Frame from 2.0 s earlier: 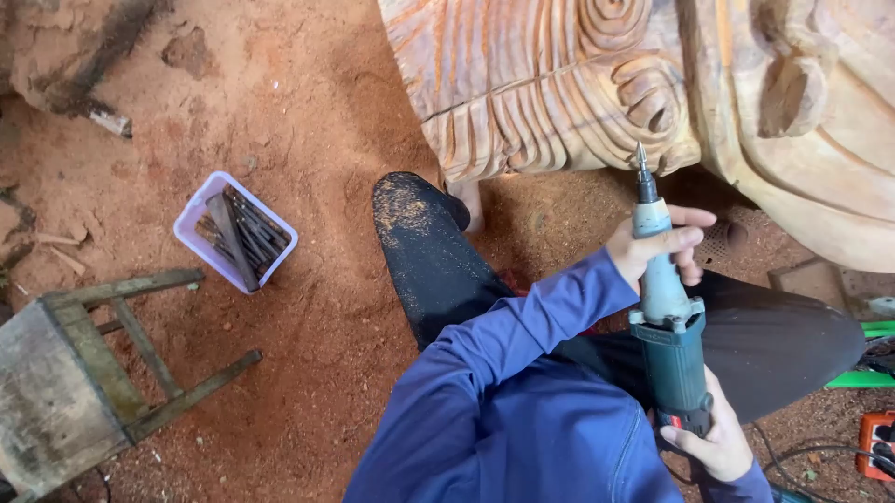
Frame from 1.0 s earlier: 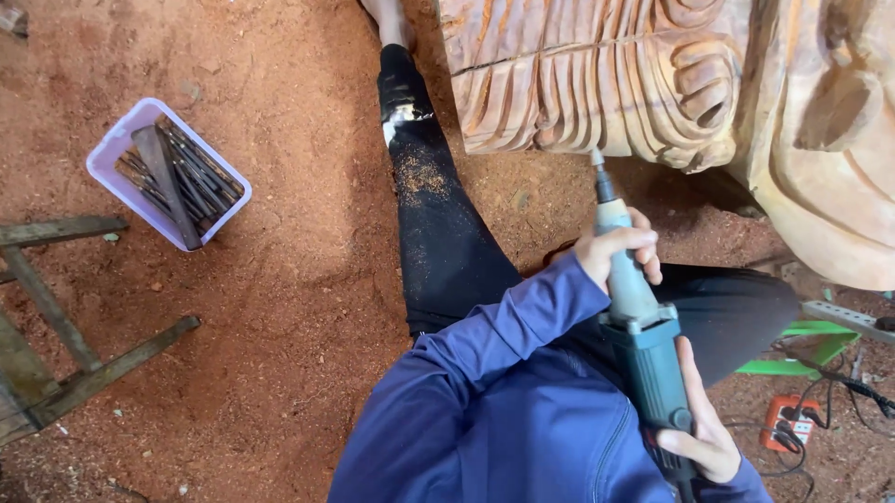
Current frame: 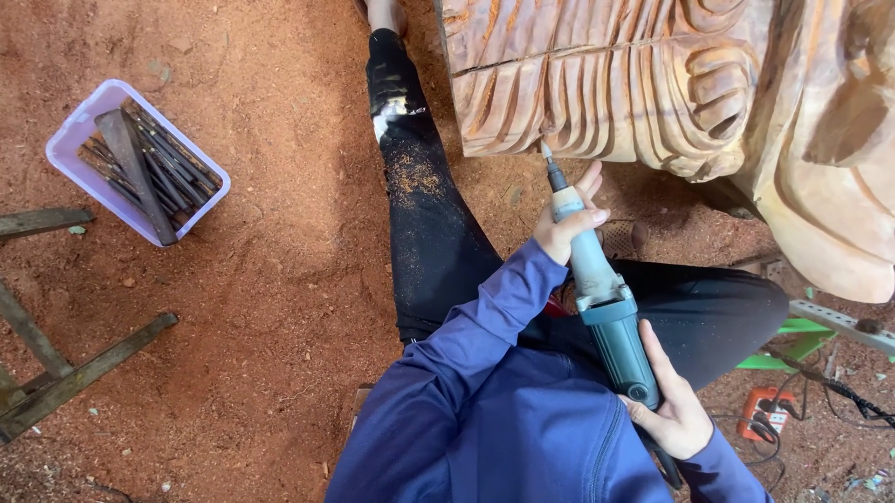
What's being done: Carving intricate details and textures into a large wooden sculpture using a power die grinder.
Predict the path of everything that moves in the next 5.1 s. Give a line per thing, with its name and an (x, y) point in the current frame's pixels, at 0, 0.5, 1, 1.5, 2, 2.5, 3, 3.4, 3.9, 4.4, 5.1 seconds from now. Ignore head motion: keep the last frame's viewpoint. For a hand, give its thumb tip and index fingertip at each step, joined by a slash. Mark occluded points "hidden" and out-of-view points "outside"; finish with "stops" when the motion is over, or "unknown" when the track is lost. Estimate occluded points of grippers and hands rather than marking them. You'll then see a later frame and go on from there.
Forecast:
teal and gray die grinder: (603, 293) (613, 288) (629, 274) (632, 276) (634, 276) (634, 286) (628, 287) (625, 292) (621, 298) stops
left hand: (602, 214)/(593, 214) (603, 215)/(597, 216) (610, 207)/(606, 204) (618, 206)/(610, 209) (622, 208)/(621, 200) (622, 215)/(616, 218) (616, 211)/(607, 211) (617, 211)/(607, 213) (626, 217)/(616, 223) (620, 215)/(610, 222) (610, 219)/(603, 218)
right hand: (621, 397)/(648, 323) (635, 390)/(656, 313) (655, 359)/(672, 280) (653, 356)/(673, 280) (652, 359)/(672, 282) (649, 381)/(682, 301) (644, 385)/(675, 304) (633, 390)/(670, 308) (620, 400)/(669, 326) (634, 391)/(672, 315) (629, 399)/(658, 324)

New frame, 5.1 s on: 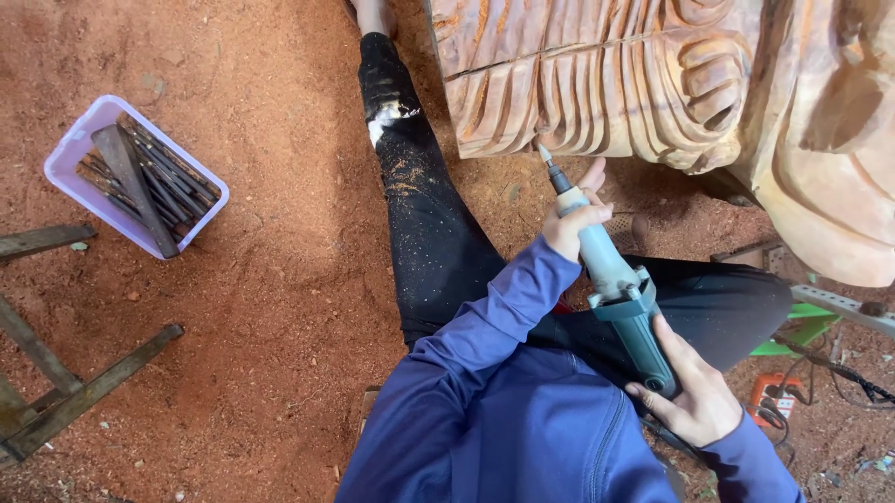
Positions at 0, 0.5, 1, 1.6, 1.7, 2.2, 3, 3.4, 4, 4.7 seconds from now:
right hand: (634, 392)/(660, 316) (631, 391)/(660, 311) (617, 393)/(652, 319) (622, 392)/(652, 316) (622, 392)/(651, 315) (615, 395)/(650, 324) (612, 396)/(647, 324) (620, 412)/(659, 335) (610, 406)/(646, 329) (618, 396)/(647, 320)

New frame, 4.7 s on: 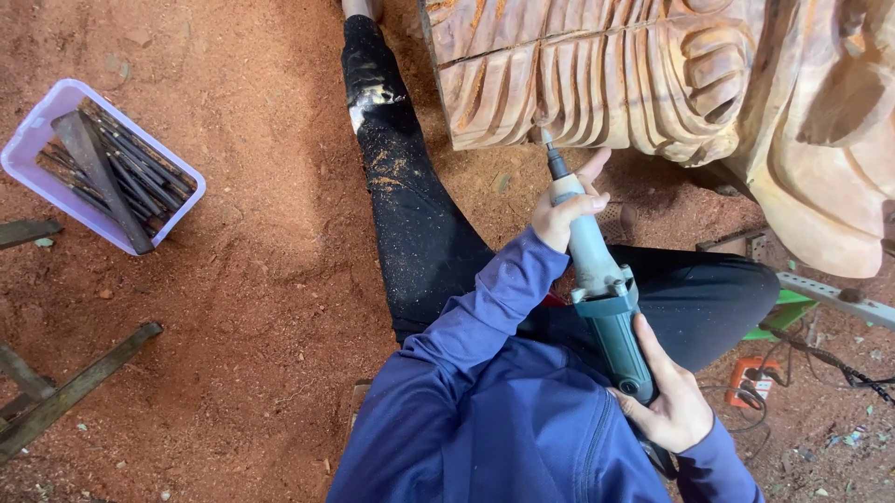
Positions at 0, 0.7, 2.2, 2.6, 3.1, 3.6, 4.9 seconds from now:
teal and gray die grinder: (601, 286) (604, 283) (621, 277) (623, 278) (628, 279) (627, 280) (601, 285)
left hand: (601, 201)/(591, 207) (600, 200)/(591, 207) (615, 197)/(607, 196) (613, 199)/(613, 192) (619, 194)/(610, 197) (622, 193)/(615, 195) (592, 197)/(591, 201)
right hand: (614, 393)/(643, 316) (619, 396)/(646, 316) (635, 376)/(660, 299) (638, 379)/(661, 300) (640, 382)/(667, 301) (638, 385)/(669, 304) (617, 399)/(640, 321)

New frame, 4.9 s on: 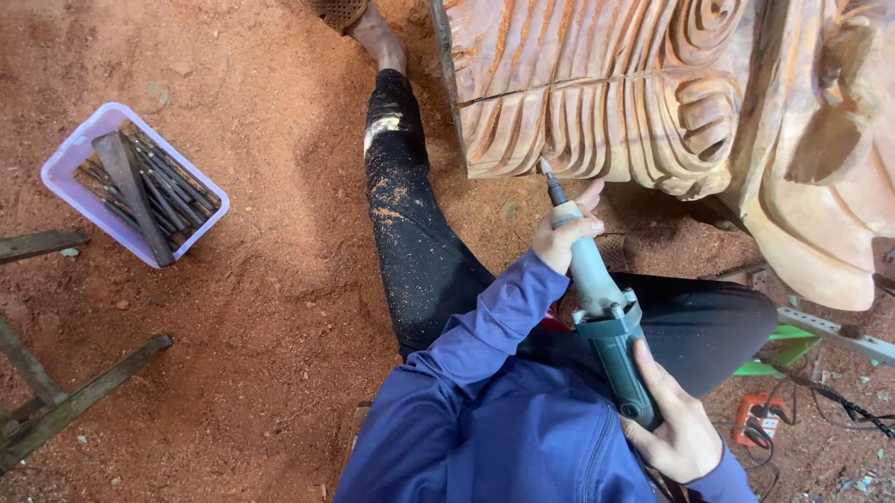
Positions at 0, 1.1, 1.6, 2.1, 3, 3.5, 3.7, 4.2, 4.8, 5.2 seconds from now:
teal and gray die grinder: (606, 309) (603, 300) (611, 295) (644, 348) (594, 319) (600, 321) (602, 323) (594, 309) (625, 333) (641, 345)
left hand: (597, 226)/(596, 229) (607, 211)/(607, 212) (621, 204)/(617, 206) (687, 282)/(692, 278) (587, 251)/(610, 239) (595, 257)/(613, 254) (599, 260)/(616, 259) (595, 240)/(603, 245) (643, 272)/(662, 270) (677, 280)/(682, 274)
right hand: (621, 420)/(643, 344) (607, 410)/(640, 338) (607, 401)/(651, 328) (625, 426)/(672, 357) (611, 411)/(632, 334) (607, 413)/(634, 339) (609, 414)/(635, 340) (600, 400)/(628, 329) (617, 421)/(657, 352) (619, 433)/(664, 365)

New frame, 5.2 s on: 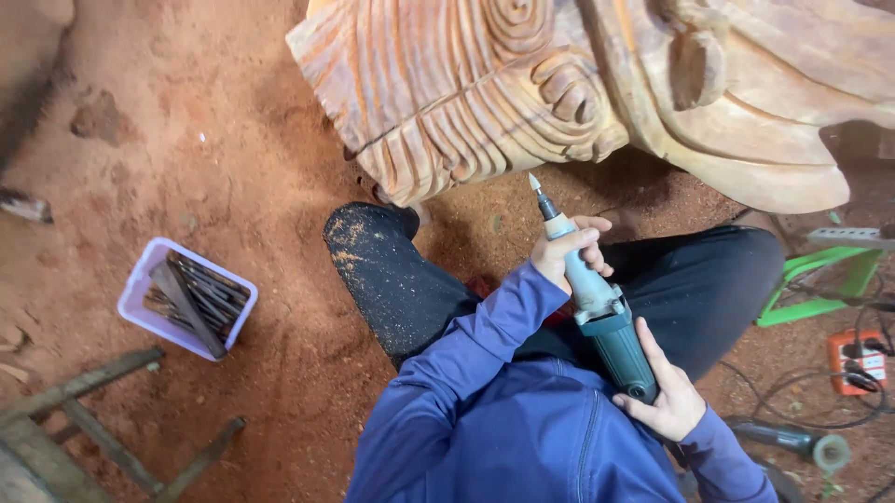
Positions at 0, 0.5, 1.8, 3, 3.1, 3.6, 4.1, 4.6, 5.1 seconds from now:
teal and gray die grinder: (600, 305) (576, 295) (678, 204) (726, 189) (743, 159) (734, 122) (738, 130) (740, 159) (742, 173)
left hand: (596, 232)/(605, 226) (563, 225)/(574, 221) (706, 99)/(694, 106) (731, 66)/(738, 64) (722, 38)/(756, 36) (704, 38)/(690, 50) (702, 47)/(691, 68) (711, 80)/(716, 49) (712, 86)/(699, 99)
right hand: (617, 398)/(643, 318) (598, 389)/(608, 304) (674, 319)/(708, 225) (747, 344)/(779, 252) (786, 329)/(806, 227) (800, 282)/(806, 173) (802, 289)/(820, 176) (815, 324)/(823, 217) (811, 342)/(821, 238)

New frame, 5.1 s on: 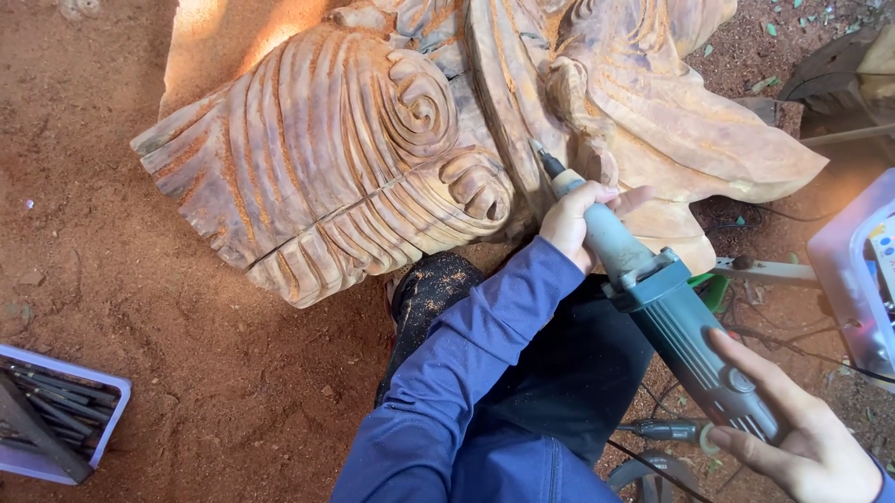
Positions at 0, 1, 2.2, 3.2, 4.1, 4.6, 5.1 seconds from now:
teal and gray die grinder: (645, 277) (645, 270) (652, 276) (651, 280) (647, 302) (646, 311) (638, 317)
left hand: (612, 194)/(602, 203) (612, 187)/(597, 194) (616, 162)/(646, 164) (615, 191)/(635, 183) (619, 215)/(627, 202) (618, 225)/(626, 214) (618, 237)/(623, 223)
right hand: (716, 438)/(712, 338) (720, 432)/(715, 330) (718, 440)/(718, 342) (728, 451)/(721, 339) (712, 454)/(709, 360) (694, 451)/(698, 364) (687, 450)/(684, 370)

